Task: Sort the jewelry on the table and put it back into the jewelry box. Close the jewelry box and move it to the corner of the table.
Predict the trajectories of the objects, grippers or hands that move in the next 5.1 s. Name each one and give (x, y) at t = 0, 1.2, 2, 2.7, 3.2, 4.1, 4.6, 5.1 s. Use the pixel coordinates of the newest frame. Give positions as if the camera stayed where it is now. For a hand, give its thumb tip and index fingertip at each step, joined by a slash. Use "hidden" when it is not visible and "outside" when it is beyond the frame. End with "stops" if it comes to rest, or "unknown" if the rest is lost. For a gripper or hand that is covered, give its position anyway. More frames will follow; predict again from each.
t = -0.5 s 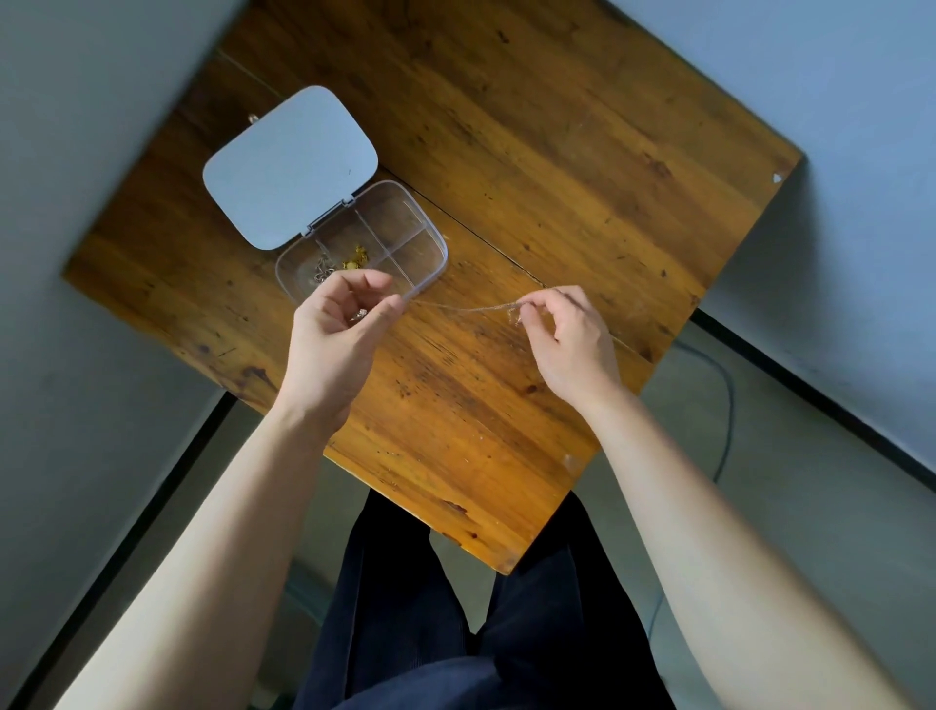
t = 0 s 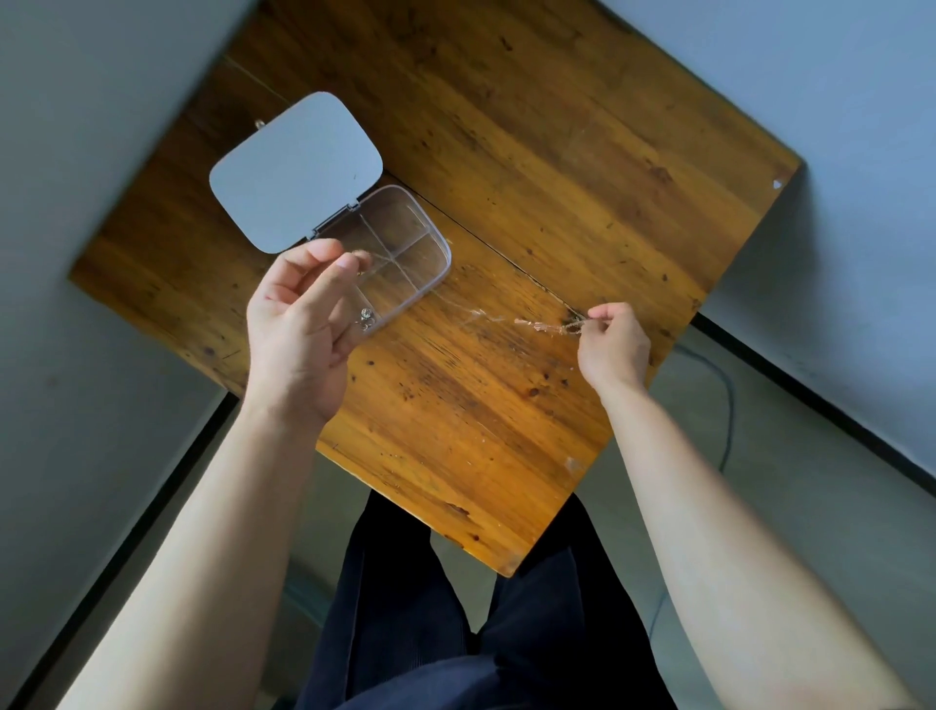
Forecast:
thin silver chain necklace: (417, 287) (415, 271) (382, 287) stops
small sparkly silver bracelet: (553, 326) (586, 321) (586, 321) (569, 323) (584, 288) (618, 220) stops
left hand: (350, 260)/(340, 253) (359, 279)/(355, 272) (309, 319)/(312, 295) (446, 341)/(442, 319) (499, 341)/(503, 293) (461, 274)/(465, 252) (248, 203)/(197, 213) (260, 277)/(258, 254)
right hand: (599, 322)/(592, 311) (462, 247)/(455, 246) (400, 280)/(391, 278) (552, 323)/(569, 295) (594, 267)/(592, 275) (558, 223)/(566, 205) (441, 245)/(444, 235) (445, 252)/(433, 245)

